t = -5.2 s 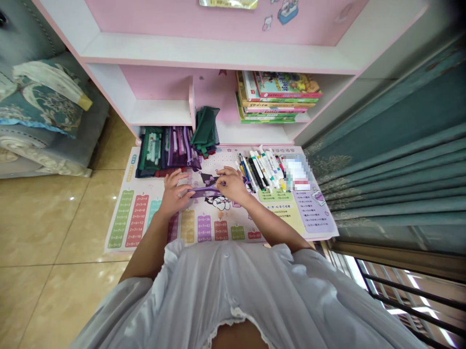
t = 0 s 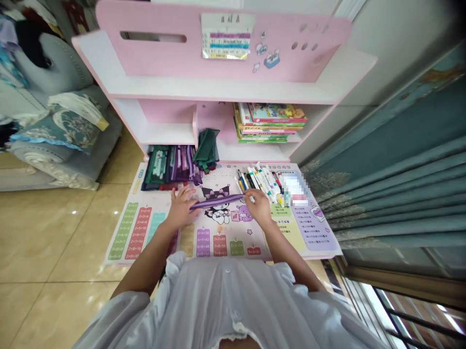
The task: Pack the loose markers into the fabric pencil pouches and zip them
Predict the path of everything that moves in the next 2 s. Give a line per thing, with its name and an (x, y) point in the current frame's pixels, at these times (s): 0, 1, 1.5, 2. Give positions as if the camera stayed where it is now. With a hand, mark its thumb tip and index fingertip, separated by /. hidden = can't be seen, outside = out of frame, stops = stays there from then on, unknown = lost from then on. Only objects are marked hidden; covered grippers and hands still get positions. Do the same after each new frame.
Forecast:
purple mesh pencil pouch: (218, 201) (157, 170) (161, 160) (165, 156)
left hand: (201, 208)/(198, 206) (148, 181)/(149, 185) (161, 168)/(159, 172) (174, 164)/(169, 162)
right hand: (246, 196)/(245, 200) (223, 202)/(220, 204) (221, 203)/(219, 198) (221, 204)/(218, 197)

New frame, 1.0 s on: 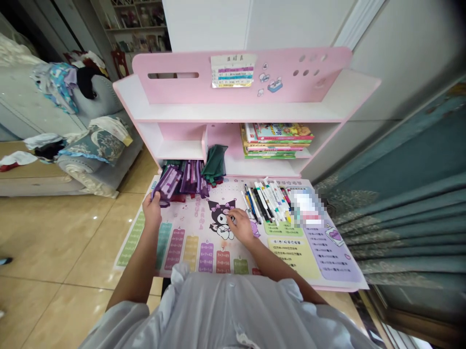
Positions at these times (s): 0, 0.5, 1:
purple mesh pencil pouch: (167, 182) (172, 173) (176, 170)
left hand: (159, 192)/(160, 196) (172, 180)/(170, 184) (183, 177)/(179, 175)

